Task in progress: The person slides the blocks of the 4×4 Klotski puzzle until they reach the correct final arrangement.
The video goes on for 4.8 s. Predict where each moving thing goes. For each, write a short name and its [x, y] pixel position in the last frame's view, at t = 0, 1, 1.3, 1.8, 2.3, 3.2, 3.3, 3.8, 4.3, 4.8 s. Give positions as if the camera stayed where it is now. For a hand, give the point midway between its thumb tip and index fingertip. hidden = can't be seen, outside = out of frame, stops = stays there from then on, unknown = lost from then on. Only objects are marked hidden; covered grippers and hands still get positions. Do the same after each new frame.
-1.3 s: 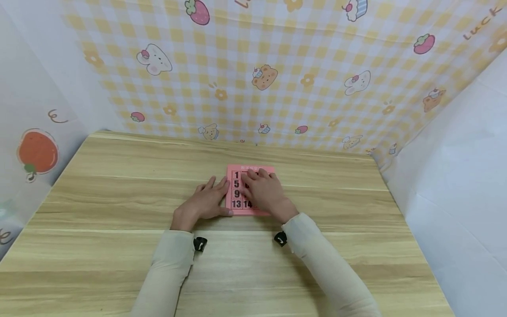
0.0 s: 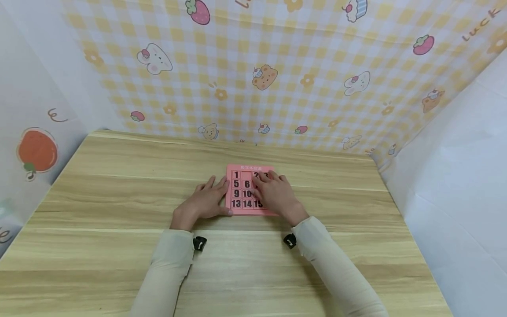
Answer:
right hand: [248, 184] [247, 184] [245, 185] [244, 185] [242, 184] [239, 184] [239, 184] [238, 185] [237, 185] [242, 184]

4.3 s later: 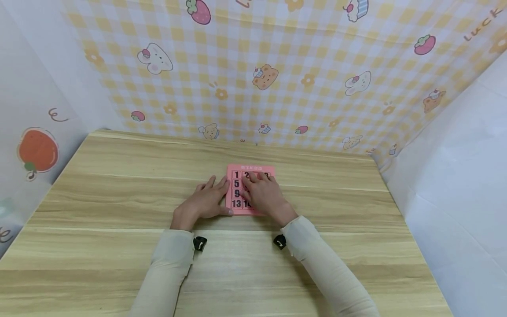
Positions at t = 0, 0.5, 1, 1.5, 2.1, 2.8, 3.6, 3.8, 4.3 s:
right hand: [238, 185] [242, 184] [254, 184] [257, 183] [258, 184] [256, 184] [253, 184] stops

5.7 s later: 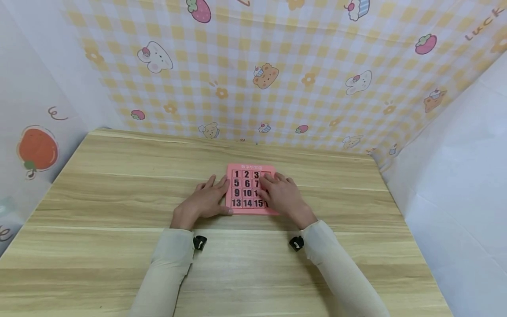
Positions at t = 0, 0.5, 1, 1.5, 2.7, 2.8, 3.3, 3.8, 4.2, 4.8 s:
right hand: [256, 185] [260, 191] [260, 195] [259, 194] [259, 190] stops

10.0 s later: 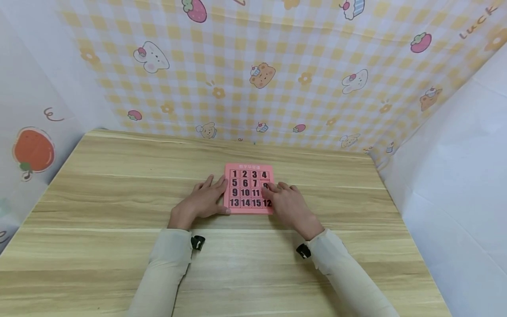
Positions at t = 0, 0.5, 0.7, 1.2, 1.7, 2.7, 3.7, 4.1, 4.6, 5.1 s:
right hand: [261, 196] [261, 195] [262, 194] [261, 194] [262, 190] [266, 202] [266, 212] [266, 211] [266, 209] [264, 208]

